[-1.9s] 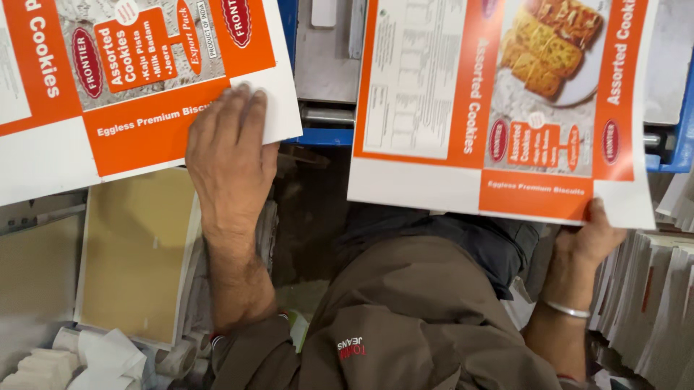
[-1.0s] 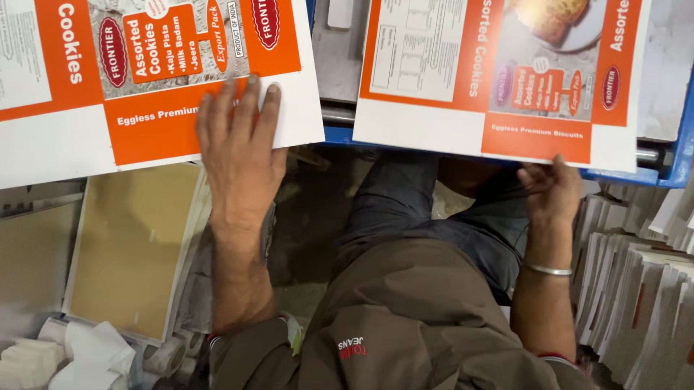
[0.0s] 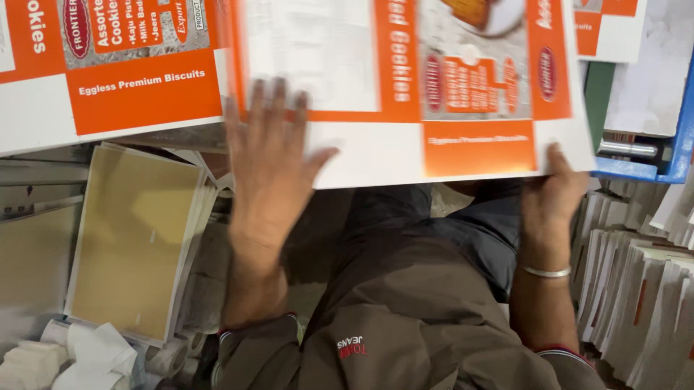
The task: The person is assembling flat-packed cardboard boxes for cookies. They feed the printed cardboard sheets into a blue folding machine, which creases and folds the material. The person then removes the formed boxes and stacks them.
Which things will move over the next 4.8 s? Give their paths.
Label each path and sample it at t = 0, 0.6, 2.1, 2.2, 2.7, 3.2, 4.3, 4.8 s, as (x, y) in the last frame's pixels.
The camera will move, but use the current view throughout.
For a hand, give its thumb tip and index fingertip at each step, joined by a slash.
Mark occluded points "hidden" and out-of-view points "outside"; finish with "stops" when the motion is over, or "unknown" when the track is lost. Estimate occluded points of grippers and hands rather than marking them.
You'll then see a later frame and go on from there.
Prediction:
orange and white cookie box sheet: (407, 81) (503, 91) (491, 52) (491, 52) (491, 52) hidden hidden hidden
orange and white cookie box sheet: (103, 63) (127, 68) (75, 74) (112, 72) (327, 89) (507, 80) (502, 72) (515, 38)
orange and white cookie box sheet: hidden hidden (223, 62) (223, 62) (223, 62) (223, 62) (127, 66) (118, 67)
left hand: (340, 150)/(303, 91) (258, 116)/(240, 89) (161, 85)/(151, 57) (230, 108)/(224, 80) (387, 177)/(373, 122) (252, 111)/(238, 75) (261, 127)/(238, 89) (225, 127)/(220, 90)
right hand: (554, 145)/(565, 121) (604, 185)/(626, 161) (501, 159)/(488, 149) (491, 157)/(476, 143) (509, 139)/(515, 111) (622, 169)/(642, 143) (600, 149)/(601, 132) (528, 158)/(516, 150)

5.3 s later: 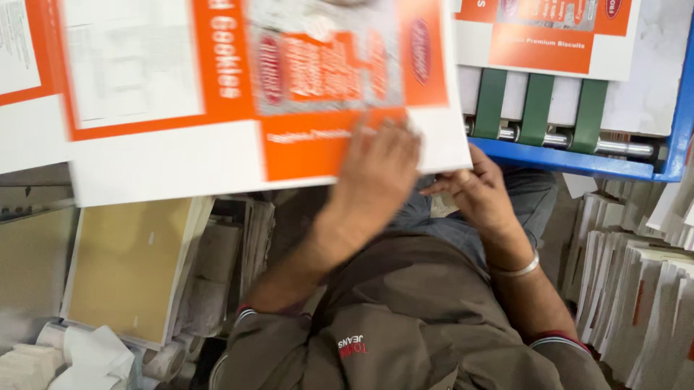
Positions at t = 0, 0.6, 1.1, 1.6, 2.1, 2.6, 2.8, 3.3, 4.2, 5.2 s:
orange and white cookie box sheet: (260, 87) (471, 89) (502, 101) (500, 89) (554, 45) (554, 45) (554, 45) hidden hidden hidden
orange and white cookie box sheet: (30, 81) (30, 81) (145, 76) (144, 80) (141, 83) (274, 97) (302, 99) (481, 85) (505, 97) (494, 48)
orange and white cookie box sheet: hidden hidden hidden hidden hidden (47, 79) (47, 79) (47, 79) (141, 69) (160, 79)
left hand: (411, 164)/(418, 131) (316, 132)/(278, 84) (278, 115)/(264, 86) (268, 113)/(263, 91) (263, 125)/(255, 86) (433, 189)/(437, 145) (415, 201)/(410, 140) (268, 116)/(217, 65) (251, 113)/(223, 87) (276, 121)/(276, 88)
right hand: (465, 167)/(447, 137) (607, 157)/(624, 130) (615, 209)/(631, 188) (622, 170)/(638, 146) (534, 153)/(521, 144) (459, 167)/(437, 137) (482, 146)/(473, 124) (604, 163)/(619, 136) (629, 192)/(645, 163) (487, 157)/(469, 137)

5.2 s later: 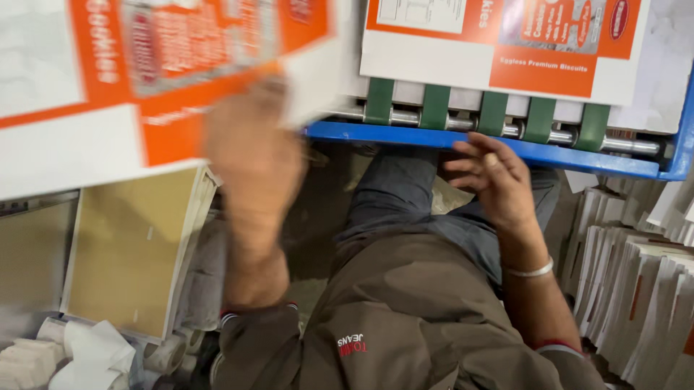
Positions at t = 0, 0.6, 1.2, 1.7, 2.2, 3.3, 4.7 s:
orange and white cookie box sheet: (157, 78) (416, 85) (511, 97) (511, 97) (503, 69) (590, 16) hidden
orange and white cookie box sheet: hidden (114, 59) (136, 56) (136, 60) (131, 62) (313, 94) (503, 76)
left hand: (278, 120)/(277, 87) (343, 148)/(305, 86) (245, 108)/(217, 79) (247, 102)/(222, 83) (247, 117)/(222, 79) (426, 198)/(423, 139) (250, 103)/(222, 74)
right hand: (492, 157)/(474, 136) (571, 141)/(587, 116) (610, 198)/(633, 177) (615, 188)/(637, 166) (551, 153)/(538, 148) (493, 134)/(498, 107) (619, 144)/(626, 124)

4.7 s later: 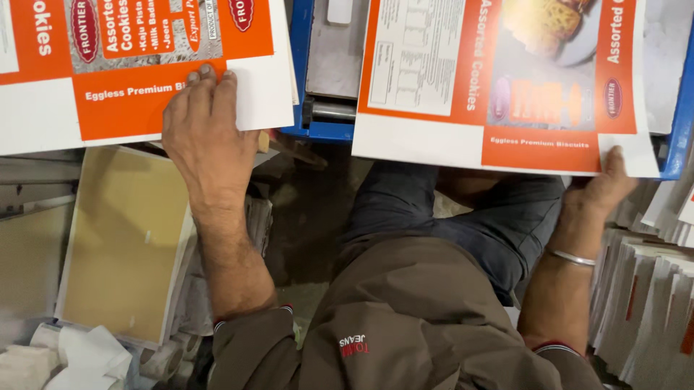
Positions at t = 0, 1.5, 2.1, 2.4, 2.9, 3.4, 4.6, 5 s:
orange and white cookie box sheet: (504, 78) outside hidden hidden hidden hidden hidden hidden
orange and white cookie box sheet: (130, 65) (88, 37) (288, 60) (491, 63) (530, 83) (528, 46) hidden hidden
orange and white cookie box sheet: hidden hidden outside outside (122, 38) (119, 36) (490, 68) (533, 84)
left hand: (254, 107)/(227, 79) (255, 119)/(216, 78) (405, 147)/(409, 102) (358, 148)/(322, 87) (265, 116)/(246, 83) (268, 119)/(258, 85) (306, 112)/(260, 53) (270, 96)/(252, 60)
right hand: (620, 146)/(626, 126) (413, 165)/(411, 162) (450, 155)/(428, 125) (580, 138)/(610, 112) (611, 170)/(642, 146) (599, 104)/(588, 95) (601, 135)/(624, 111) (618, 189)/(638, 169)

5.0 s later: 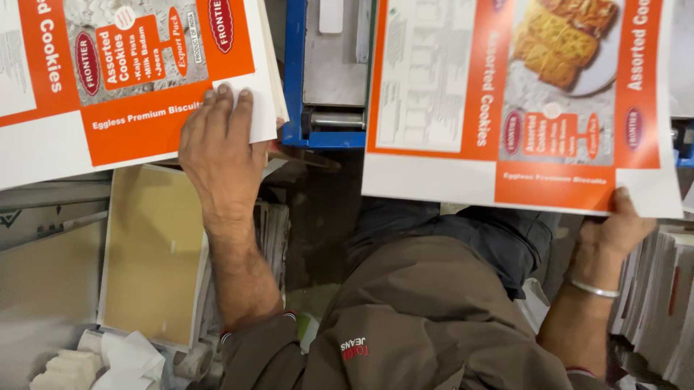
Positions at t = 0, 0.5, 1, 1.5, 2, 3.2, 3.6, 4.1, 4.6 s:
orange and white cookie box sheet: (518, 95) (513, 78) (490, 49) (490, 49) (490, 49) hidden hidden hidden hidden
orange and white cookie box sheet: (125, 78) (115, 86) (110, 93) (142, 101) (370, 101) (512, 81) (499, 53) (531, 0) (531, 0)
orange and white cookie box sheet: hidden hidden hidden hidden (75, 96) (113, 83) (96, 74) (82, 59) (206, 64)
left hand: (262, 124)/(242, 93) (272, 125)/(242, 98) (261, 137)/(241, 99) (258, 127)/(259, 97) (347, 173)/(314, 116) (250, 132)/(231, 104) (252, 138)/(228, 104) (226, 136)/(203, 107) (371, 149)/(369, 114)
right hand: (621, 187)/(641, 166) (626, 134)/(639, 111) (562, 137)/(547, 130) (500, 133)/(483, 119) (550, 113)/(561, 85) (638, 145)/(656, 116) (570, 129)/(561, 120) (531, 148)/(519, 139) (437, 166)/(417, 137)

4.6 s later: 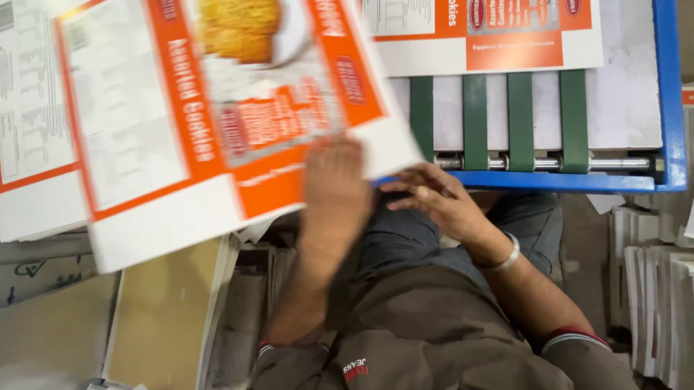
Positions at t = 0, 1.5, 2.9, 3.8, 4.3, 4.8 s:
orange and white cookie box sheet: (222, 108) (486, 87) (564, 26) hidden hidden hidden
orange and white cookie box sheet: (35, 119) (130, 116) (427, 102) (479, 115) (478, 86) (466, 67)
orange and white cookie box sheet: hidden hidden (123, 122) (129, 114) (126, 109) (122, 104)
left hand: (363, 173)/(359, 142) (265, 169)/(244, 145) (285, 178)/(241, 134) (252, 163)/(232, 141) (253, 169)/(233, 142) (206, 165)/(191, 142)
right hand: (424, 184)/(405, 160) (605, 142)/(613, 127) (569, 146)/(579, 122) (601, 201)/(615, 178) (566, 147)/(561, 138) (535, 166)/(523, 157)

